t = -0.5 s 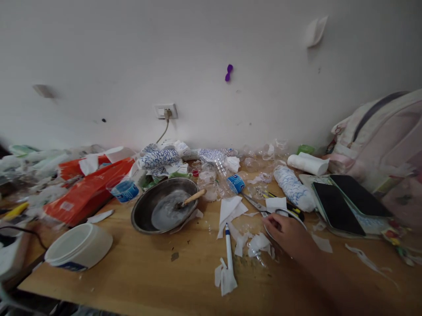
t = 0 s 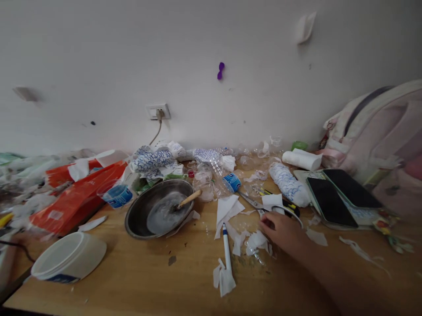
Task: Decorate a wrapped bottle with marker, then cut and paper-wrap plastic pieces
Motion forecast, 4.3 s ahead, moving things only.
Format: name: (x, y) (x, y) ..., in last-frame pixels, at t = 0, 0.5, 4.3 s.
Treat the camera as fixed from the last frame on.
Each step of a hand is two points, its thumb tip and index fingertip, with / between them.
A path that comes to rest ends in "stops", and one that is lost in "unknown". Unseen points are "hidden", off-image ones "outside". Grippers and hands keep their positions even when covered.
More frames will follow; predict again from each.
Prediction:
white tissue paper roll: (301, 159) (301, 159) (278, 221)
right hand: (262, 221)/(262, 226) (270, 241)/(260, 236) unknown

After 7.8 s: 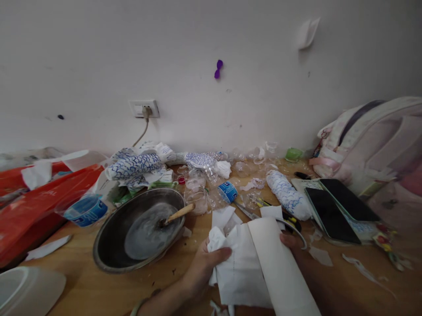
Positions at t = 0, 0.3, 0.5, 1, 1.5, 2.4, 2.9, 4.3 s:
white tissue paper roll: (280, 266) (286, 266) (288, 266) (330, 243) (294, 153) (297, 164) stops
white tissue sheet: hidden hidden hidden (219, 237) (224, 248) (240, 275) (238, 264) (239, 275)
left hand: (236, 251)/(231, 238) (237, 255)/(234, 245) (244, 261)/(240, 250) (228, 235)/(222, 228) (221, 232)/(226, 240) (239, 265)/(228, 278) (233, 241)/(230, 237) (227, 260)/(237, 245)

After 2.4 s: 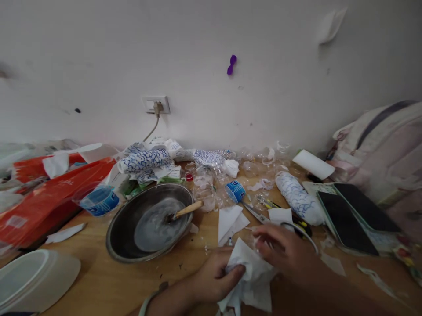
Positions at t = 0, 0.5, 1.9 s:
white tissue sheet: (249, 276) (246, 265) (247, 276)
left hand: (249, 266)/(236, 278) (242, 241)/(238, 237) (235, 260)/(245, 246)
right hand: (258, 230)/(252, 230) (274, 226)/(269, 229) (199, 212)/(211, 221)

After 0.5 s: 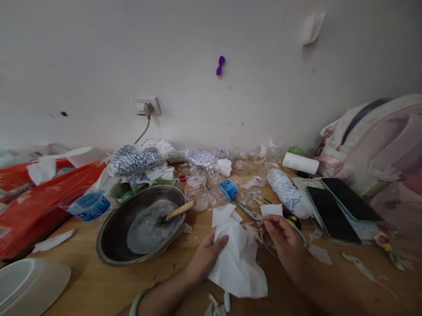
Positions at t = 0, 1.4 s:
white tissue sheet: (237, 261) (238, 271)
left hand: (233, 238)/(230, 234) (227, 256)/(237, 242)
right hand: (264, 221)/(260, 224) (191, 212)/(204, 220)

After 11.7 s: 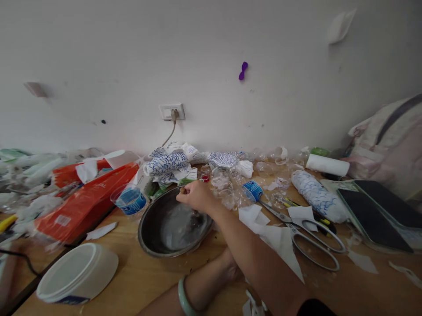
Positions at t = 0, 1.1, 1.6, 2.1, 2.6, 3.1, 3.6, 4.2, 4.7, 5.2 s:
wooden-handled brush: (184, 193) (184, 201) (171, 209) (171, 203) (164, 210) (181, 203) (169, 207) (171, 213) (184, 202) (186, 208)
right hand: (177, 197)/(185, 200) (178, 190)/(185, 196) (162, 195)/(170, 201) (154, 197)/(165, 202) (150, 198)/(161, 203) (166, 195)/(175, 198) (159, 198)/(168, 204) (163, 202)/(173, 208) (168, 197)/(176, 204) (164, 201)/(174, 207)

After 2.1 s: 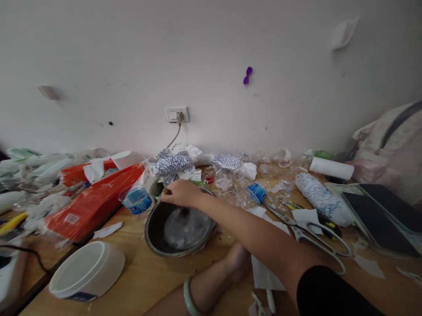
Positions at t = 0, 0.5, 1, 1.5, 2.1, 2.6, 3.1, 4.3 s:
wooden-handled brush: (177, 204) (170, 211) (187, 204) (175, 208) (178, 213) (189, 202) (192, 209) (199, 210)
right hand: (160, 198)/(171, 202) (156, 199)/(167, 203) (172, 195)/(180, 199) (166, 198)/(174, 205) (169, 203)/(179, 208) (174, 198)/(182, 204) (171, 202)/(180, 208) (178, 197)/(185, 200)

